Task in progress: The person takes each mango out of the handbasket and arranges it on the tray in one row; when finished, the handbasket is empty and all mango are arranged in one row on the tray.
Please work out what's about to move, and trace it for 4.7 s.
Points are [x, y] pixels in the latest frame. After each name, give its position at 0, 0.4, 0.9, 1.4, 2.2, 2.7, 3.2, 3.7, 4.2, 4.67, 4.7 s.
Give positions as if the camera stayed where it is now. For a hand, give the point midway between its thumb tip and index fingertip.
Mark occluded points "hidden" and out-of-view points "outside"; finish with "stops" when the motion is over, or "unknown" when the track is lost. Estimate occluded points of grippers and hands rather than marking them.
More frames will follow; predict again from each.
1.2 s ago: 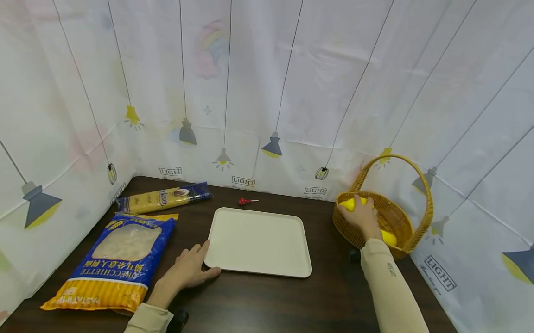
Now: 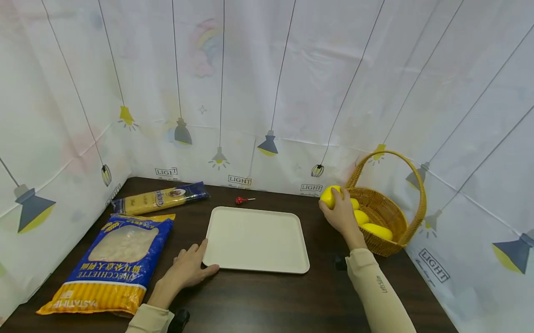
yellow mango: [331, 195] [308, 198] [269, 204] [242, 208] [220, 215] stops
right hand: [334, 194] [310, 196] [273, 202] [248, 208] [225, 214] [222, 218] [226, 213] [254, 203] [305, 199] [345, 198] [348, 198]

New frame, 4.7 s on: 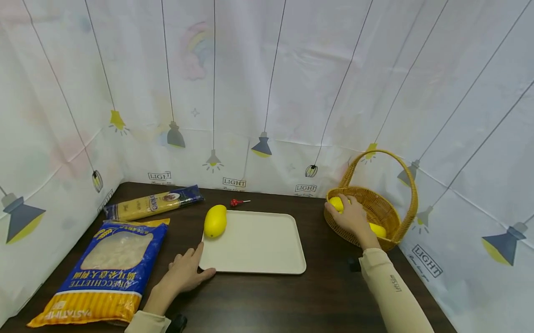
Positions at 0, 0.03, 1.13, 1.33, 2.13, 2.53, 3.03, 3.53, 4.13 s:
yellow mango: hidden hidden [348, 214] [348, 213] [350, 213] [350, 210] [352, 204] [345, 197] [315, 193]
right hand: [339, 198] [342, 198] [357, 205] [355, 206] [354, 207] [357, 205] [361, 195] [353, 189] [322, 186]

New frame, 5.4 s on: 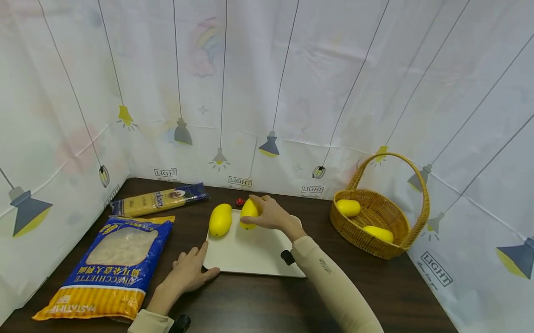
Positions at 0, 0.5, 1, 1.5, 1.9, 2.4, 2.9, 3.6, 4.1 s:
yellow mango: [249, 214] [243, 219] stops
right hand: [255, 206] [247, 212] [244, 214] [244, 212] [253, 206] [283, 201] [320, 200] [367, 206] [378, 211]

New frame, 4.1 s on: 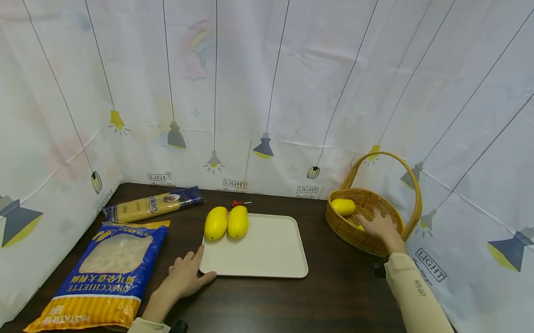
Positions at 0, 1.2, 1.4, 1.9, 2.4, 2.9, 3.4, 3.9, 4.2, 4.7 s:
yellow mango: [365, 228] [363, 222] [363, 219] [359, 206] [342, 201] [311, 204] [281, 214] [266, 220] [260, 224] [258, 226]
right hand: [372, 210] [366, 215] [367, 214] [364, 201] [347, 194] [318, 198] [287, 210] [271, 217] [266, 220] [264, 222]

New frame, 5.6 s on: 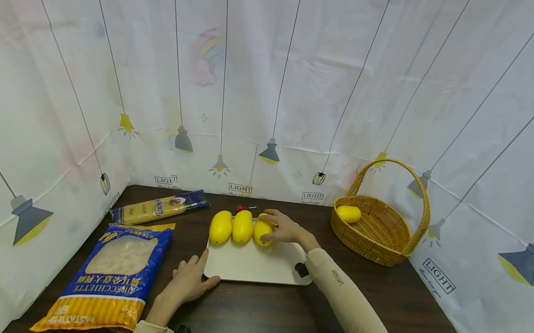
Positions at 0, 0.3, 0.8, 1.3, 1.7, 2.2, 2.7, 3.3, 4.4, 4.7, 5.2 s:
right hand: [269, 226] [274, 222] [293, 215] [317, 205] [334, 202] [344, 201] [349, 202] [352, 206] [352, 209] [355, 210] [362, 210]

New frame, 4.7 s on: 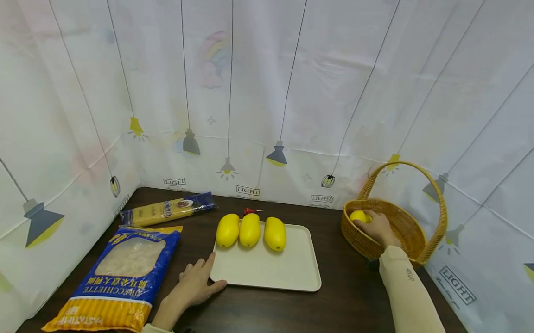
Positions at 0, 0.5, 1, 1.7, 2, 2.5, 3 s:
yellow mango: [360, 218] [368, 219] [366, 213] [345, 213] [334, 216] [309, 227] [300, 235]
right hand: [366, 214] [373, 214] [371, 209] [351, 214] [341, 216] [317, 229] [307, 236]

